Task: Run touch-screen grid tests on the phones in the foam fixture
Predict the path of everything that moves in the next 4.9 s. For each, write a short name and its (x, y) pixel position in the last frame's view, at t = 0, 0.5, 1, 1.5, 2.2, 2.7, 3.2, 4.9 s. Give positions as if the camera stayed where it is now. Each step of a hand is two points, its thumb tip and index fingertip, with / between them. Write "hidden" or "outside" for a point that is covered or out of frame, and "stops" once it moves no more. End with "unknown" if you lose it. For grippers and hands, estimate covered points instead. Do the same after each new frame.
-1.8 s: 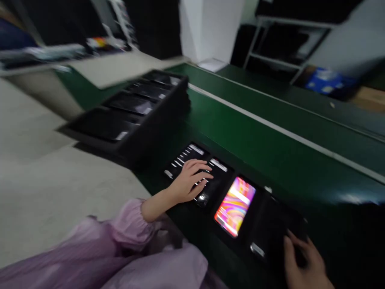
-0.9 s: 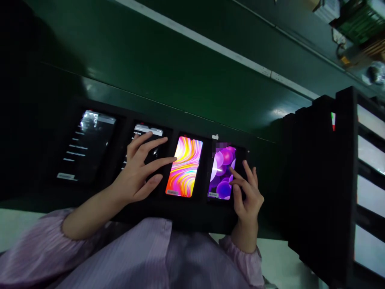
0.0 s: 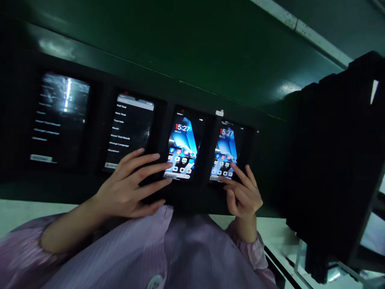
left hand: (161, 194)/(169, 183) (165, 191)/(173, 178) (167, 187)/(174, 164) (173, 177)/(178, 159) (181, 176)/(188, 158) (176, 174)/(179, 153) (180, 172)/(180, 152) unknown
right hand: (229, 187)/(221, 194) (239, 191)/(228, 192) (233, 178)/(224, 180) (232, 172)/(224, 170) (232, 170)/(223, 167) (227, 173)/(222, 177) (228, 173)/(224, 176) (237, 171)/(232, 173)

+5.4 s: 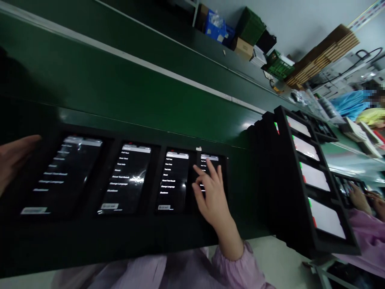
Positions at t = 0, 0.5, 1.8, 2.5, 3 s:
right hand: (195, 182)/(192, 185) (133, 171)/(131, 177) (128, 199)/(118, 202) (130, 197)/(122, 206) (130, 198)/(122, 210)

